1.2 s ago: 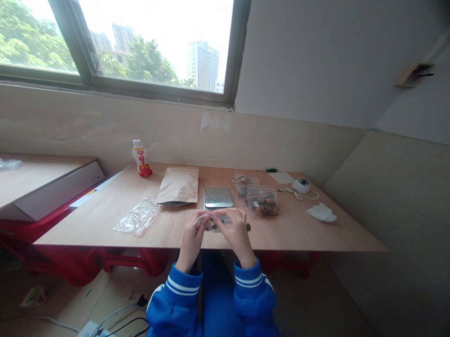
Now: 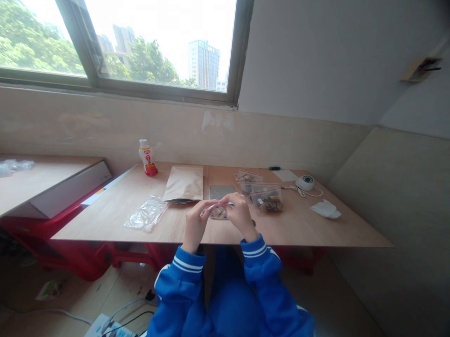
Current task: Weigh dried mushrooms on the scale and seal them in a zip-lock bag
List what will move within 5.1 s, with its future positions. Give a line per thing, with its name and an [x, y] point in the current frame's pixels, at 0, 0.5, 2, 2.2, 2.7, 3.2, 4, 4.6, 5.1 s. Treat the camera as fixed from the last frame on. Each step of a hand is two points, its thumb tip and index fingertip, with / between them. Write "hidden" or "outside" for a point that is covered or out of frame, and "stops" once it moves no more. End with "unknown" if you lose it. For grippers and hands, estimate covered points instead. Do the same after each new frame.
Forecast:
clear zip-lock bag of dried mushrooms: [219, 211] [218, 217] [243, 208] [266, 201] stops
brown kraft paper pouch: [184, 184] [184, 184] [184, 184] [184, 184] [184, 184] [185, 183] [193, 187] [196, 192] [191, 191]
small dark dried mushroom piece: [254, 223] [254, 223] [254, 223] [254, 223] [254, 223] [252, 223] [238, 207] [227, 196] [227, 196]
left hand: [214, 206]/[218, 204] [211, 203]/[211, 204] [200, 196]/[211, 199] [191, 197]/[205, 201] [184, 203]/[188, 197] [176, 199]/[182, 191] [182, 183]/[186, 182] [197, 203]/[201, 197] [193, 199]/[197, 194]
right hand: [224, 202]/[219, 207] [218, 207]/[219, 209] [259, 195]/[256, 196] [279, 190]/[277, 191] [266, 209]/[271, 203] [249, 225]/[245, 222] [223, 196]/[216, 195] unknown

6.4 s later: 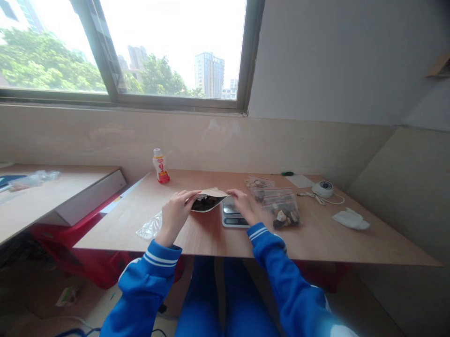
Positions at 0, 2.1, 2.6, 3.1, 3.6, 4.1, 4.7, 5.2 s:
left hand: [196, 196]/[200, 193] [205, 210]/[209, 202] [198, 204]/[201, 199] [199, 205]/[202, 199] [195, 204]/[201, 197] [196, 200]/[197, 195] [198, 202]/[199, 196] [194, 211]/[198, 203]

